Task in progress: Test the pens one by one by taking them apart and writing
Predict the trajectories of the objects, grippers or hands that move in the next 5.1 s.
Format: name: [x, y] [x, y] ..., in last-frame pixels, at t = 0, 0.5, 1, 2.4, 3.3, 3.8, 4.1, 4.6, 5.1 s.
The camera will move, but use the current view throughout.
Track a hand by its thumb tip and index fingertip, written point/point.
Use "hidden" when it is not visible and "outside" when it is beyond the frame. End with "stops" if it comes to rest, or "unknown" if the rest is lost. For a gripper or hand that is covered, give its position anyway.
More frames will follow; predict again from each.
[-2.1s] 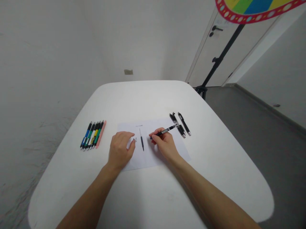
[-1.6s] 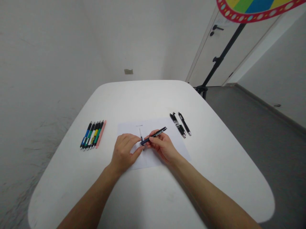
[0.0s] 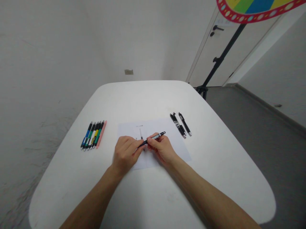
left hand: [143, 145]/[144, 144] [144, 145]/[143, 144] [144, 145]/[144, 144] [143, 145]/[141, 141] [128, 138]/[130, 134] [128, 137]/[129, 135] [128, 138]/[129, 136] [128, 140]/[129, 139] [129, 140]/[129, 140]
right hand: [146, 139]/[149, 140] [148, 139]/[150, 138] [148, 139]/[151, 138] [151, 136]/[152, 137] [150, 136]/[151, 128] [149, 138]/[149, 137] [152, 136]/[151, 137] [154, 145]/[149, 145] [151, 149]/[147, 145]

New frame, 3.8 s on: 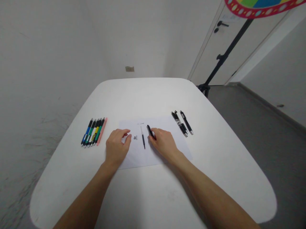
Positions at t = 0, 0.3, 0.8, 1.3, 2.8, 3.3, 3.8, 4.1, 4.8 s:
left hand: [129, 135]/[130, 132] [129, 135]/[130, 134] [130, 137]/[130, 137] [130, 137]/[130, 137] [126, 135]/[126, 137] [146, 143]/[143, 146] [146, 144]/[142, 145] [144, 143]/[141, 145] [140, 143]/[139, 145]
right hand: [151, 136]/[151, 135] [154, 133]/[152, 134] [155, 143]/[150, 142] [152, 146]/[148, 143] [159, 133]/[156, 135] [150, 140]/[149, 138] [150, 138]/[149, 139] [150, 139]/[149, 138] [154, 139]/[151, 138]

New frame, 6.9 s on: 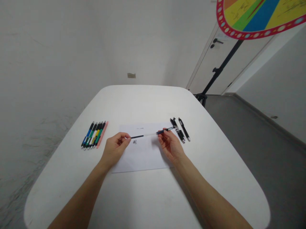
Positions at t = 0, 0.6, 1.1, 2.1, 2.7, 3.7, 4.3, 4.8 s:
black retractable pen (barrel): [165, 130] [158, 136] [158, 136] [160, 135] [161, 135] [158, 136] [157, 138] [156, 138]
left hand: [130, 139]/[129, 140] [135, 141]/[136, 141] [136, 142]/[135, 135] [137, 144]/[140, 143] [140, 144]/[141, 146] [136, 139]/[134, 138] [137, 141]/[135, 139] [138, 141]/[136, 140]
right hand: [162, 130]/[165, 130] [152, 138]/[156, 137] [154, 137]/[157, 137] [156, 135]/[159, 136] [156, 135]/[159, 135] [154, 137]/[157, 137] [151, 140]/[155, 139] [150, 140]/[154, 139]

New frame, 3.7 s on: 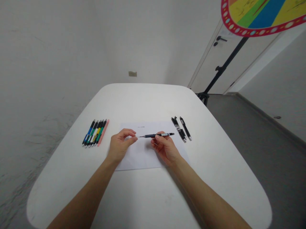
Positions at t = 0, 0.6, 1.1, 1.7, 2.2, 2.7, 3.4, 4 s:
left hand: [137, 137]/[135, 137] [137, 139]/[136, 138] [138, 139]/[137, 139] [135, 141]/[135, 137] [136, 138]/[136, 136] [139, 140]/[137, 137] [139, 141]/[138, 140] [138, 137]/[140, 144]

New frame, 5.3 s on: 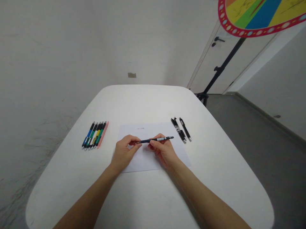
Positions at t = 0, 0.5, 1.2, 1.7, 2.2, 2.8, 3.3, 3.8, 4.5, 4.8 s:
black retractable pen (barrel): [157, 139] [157, 139] [157, 140] [156, 139] [156, 140] [157, 139] [170, 142] stops
silver pen tip cone: [138, 142] [140, 142] [139, 142] [140, 142] [140, 143] [141, 144] [156, 152] stops
left hand: [140, 144]/[140, 142] [139, 142]/[139, 146] [140, 143]/[140, 143] [139, 141]/[139, 146] [139, 141]/[140, 147] [141, 144]/[141, 147] [137, 144]/[134, 136] stops
right hand: [150, 141]/[154, 141] [150, 142]/[155, 141] [150, 141]/[155, 141] [150, 142]/[154, 141] [149, 142]/[154, 141] [155, 134]/[155, 134] [187, 127]/[180, 142] [189, 127]/[177, 142] [181, 127]/[172, 135] [187, 128]/[171, 134]

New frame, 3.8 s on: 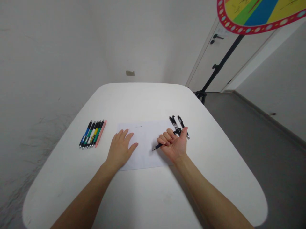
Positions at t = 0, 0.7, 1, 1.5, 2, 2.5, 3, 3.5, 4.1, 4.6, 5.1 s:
black retractable pen (barrel): [167, 139] [166, 141] [166, 140] [166, 141] [163, 125] [153, 122] stops
silver pen tip cone: [153, 150] [152, 153] [153, 152] [154, 148] [147, 121] [142, 125] stops
right hand: [187, 124]/[175, 139] [179, 124]/[170, 133] [185, 125]/[169, 131] [170, 124]/[168, 131] [155, 122]/[157, 123] [144, 124]/[146, 125] [145, 123]/[148, 126] stops

